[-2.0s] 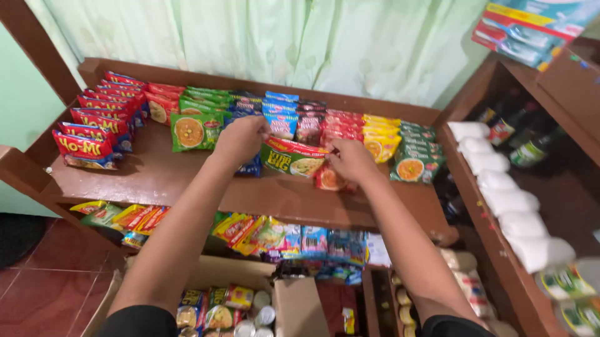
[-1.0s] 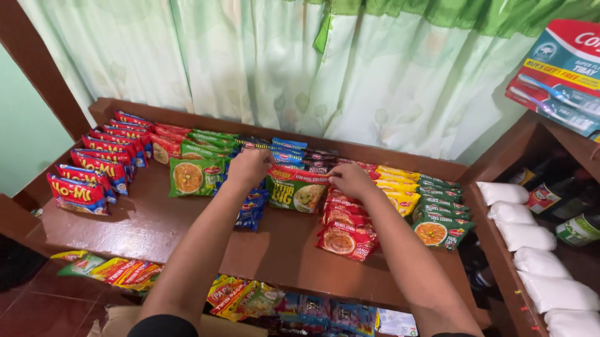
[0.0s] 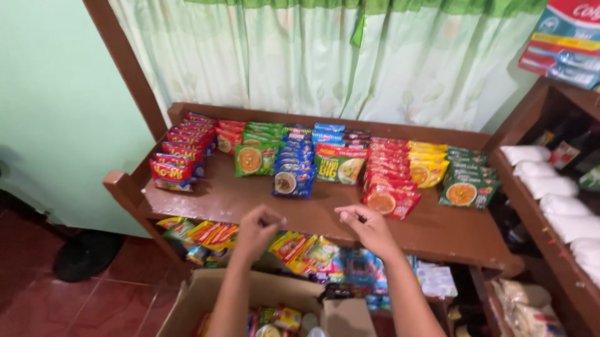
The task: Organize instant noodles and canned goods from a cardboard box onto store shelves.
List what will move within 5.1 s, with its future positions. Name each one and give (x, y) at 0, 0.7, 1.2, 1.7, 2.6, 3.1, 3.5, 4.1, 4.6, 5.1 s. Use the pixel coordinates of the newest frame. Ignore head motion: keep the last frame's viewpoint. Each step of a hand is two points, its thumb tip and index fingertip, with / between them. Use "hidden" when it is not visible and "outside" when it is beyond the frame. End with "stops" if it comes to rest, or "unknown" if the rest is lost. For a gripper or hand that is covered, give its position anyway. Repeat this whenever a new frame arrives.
green Xtra Big noodle packet: (269, 328) (269, 328) (269, 328) (269, 328) (281, 315) outside (256, 332) (256, 296) (253, 295) (260, 297)
left hand: (283, 222)/(279, 222) (208, 314)/(218, 320) (236, 334)/(235, 324) (258, 328)/(254, 323) (247, 316)/(246, 314) (234, 315)/(234, 317) (234, 305)/(240, 310) (230, 274)/(228, 283) (236, 274)/(242, 273) (225, 267)/(226, 280)
right hand: (343, 215)/(337, 212) (332, 293)/(303, 313) (302, 314)/(293, 321) (281, 312)/(276, 316) (280, 323)/(280, 327) outside/(262, 331) (260, 330)/(265, 319) (302, 302)/(301, 300) (289, 283)/(276, 285) (301, 277)/(292, 282)

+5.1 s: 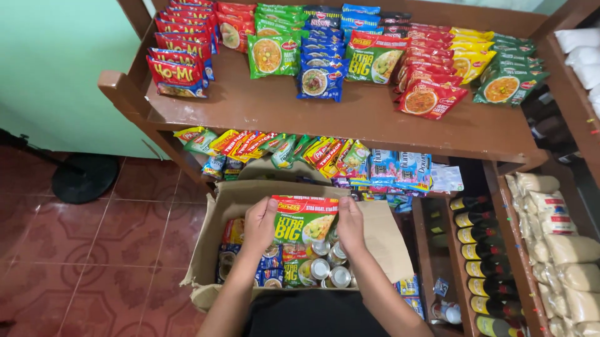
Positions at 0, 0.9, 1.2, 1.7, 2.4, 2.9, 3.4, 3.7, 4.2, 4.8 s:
green Xtra Big noodle packet: (305, 220) (307, 205) (308, 200) (305, 196) (251, 193) (306, 206) (301, 209) (304, 209) (313, 204) (327, 192)
left hand: (274, 200)/(275, 211) (281, 203)/(284, 204) (287, 198)/(288, 200) (281, 192)/(283, 195) (257, 195)/(256, 201) (290, 204)/(296, 206) (277, 207)/(278, 214) (278, 208)/(279, 213) (277, 201)/(280, 203) (297, 173)/(295, 165)
right hand: (345, 199)/(334, 203) (362, 187)/(340, 187) (338, 202)/(333, 192) (331, 216)/(330, 198) (360, 206)/(352, 208) (336, 205)/(321, 208) (331, 208)/(331, 217) (337, 205)/(333, 213) (344, 206)/(341, 208) (365, 187)/(361, 185)

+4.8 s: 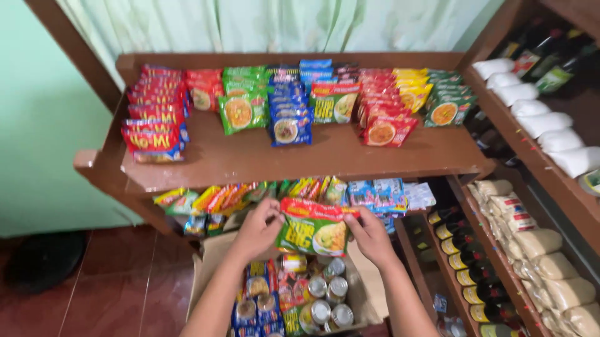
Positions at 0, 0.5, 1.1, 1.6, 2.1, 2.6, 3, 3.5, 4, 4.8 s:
green Xtra Big noodle packet: (314, 227) (321, 213) (353, 108) (350, 106) (342, 109) stops
green Xtra Big noodle packet: (294, 318) (294, 318) (294, 318) (294, 318) (294, 318) (294, 318) (294, 318) (299, 311) (304, 304) (287, 276)
left hand: (283, 215)/(281, 207) (303, 202)/(302, 198) (331, 102)/(328, 99) (325, 95)/(322, 89) (337, 99)/(338, 82) (281, 229)/(276, 223) (283, 278)/(279, 277) (279, 298)/(278, 296) (272, 295)/(269, 295) (284, 297)/(273, 280)
right hand: (348, 217)/(344, 216) (352, 207)/(352, 200) (386, 98)/(384, 95) (378, 91)/(375, 88) (404, 85)/(401, 82) (345, 226)/(334, 227) (297, 269)/(296, 270) (296, 293)/(294, 272) (298, 284)/(299, 284) (294, 263)/(296, 260)

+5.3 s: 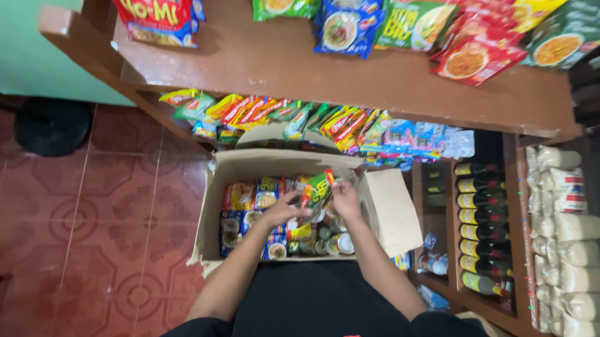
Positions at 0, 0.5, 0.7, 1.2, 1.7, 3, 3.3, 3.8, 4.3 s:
green Xtra Big noodle packet: (318, 189) (334, 196) (341, 198) (371, 182) (408, 178) (431, 46) (429, 32) (429, 25) (427, 23)
left hand: (309, 210)/(307, 193) (318, 189)/(328, 184) (329, 186)/(324, 178) (354, 171)/(354, 165) (358, 165)/(357, 163) (390, 55)/(385, 47) (390, 41)/(379, 31) (395, 61)/(396, 45) (396, 66)/(395, 42)
right hand: (333, 183)/(333, 187) (341, 189)/(338, 181) (344, 193)/(343, 183) (375, 200)/(376, 174) (415, 190)/(422, 175) (413, 66)/(432, 60) (404, 71)/(437, 45) (395, 70)/(421, 36) (394, 75)/(416, 39)

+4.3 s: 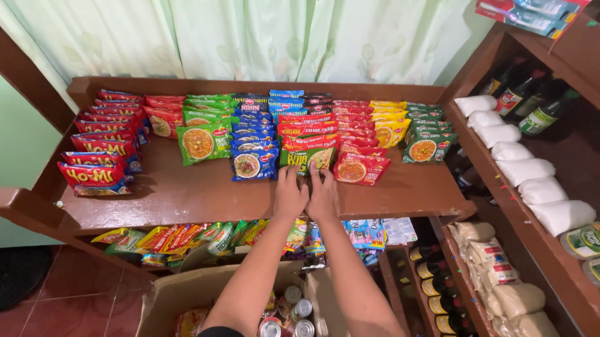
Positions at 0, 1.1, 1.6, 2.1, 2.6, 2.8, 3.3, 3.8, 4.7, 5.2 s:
yellow and red Alaska can: outside outside outside outside outside outside outside outside (233, 318) (220, 325)
left hand: (303, 182)/(298, 166) (302, 181)/(299, 176) (304, 184)/(301, 177) (249, 331)/(245, 323) outside outside outside outside (250, 326)/(249, 313) outside/(232, 330)
right hand: (305, 189)/(313, 162) (302, 190)/(311, 173) (314, 192)/(318, 178) (300, 306)/(292, 305) outside outside outside outside (277, 331)/(275, 321) (267, 334)/(268, 310)

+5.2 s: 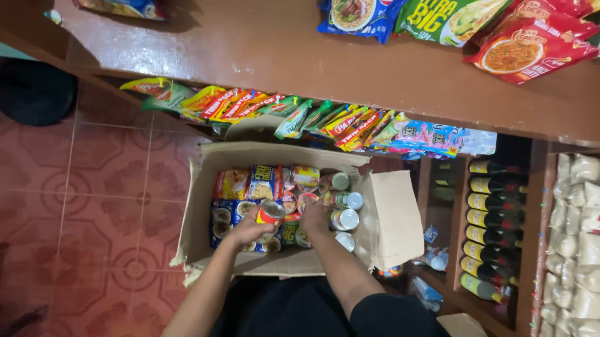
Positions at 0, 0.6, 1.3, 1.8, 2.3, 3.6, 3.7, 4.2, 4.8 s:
yellow and red Alaska can: (269, 218) (307, 257) outside outside outside outside outside outside outside
yellow and red Alaska can: (310, 210) (340, 254) (443, 318) outside outside outside outside outside outside
left hand: (273, 226)/(272, 210) (299, 233)/(312, 219) (380, 310)/(406, 309) outside outside outside outside outside outside
right hand: (303, 217)/(306, 196) (336, 269)/(345, 232) (442, 312)/(463, 283) outside outside outside outside outside outside

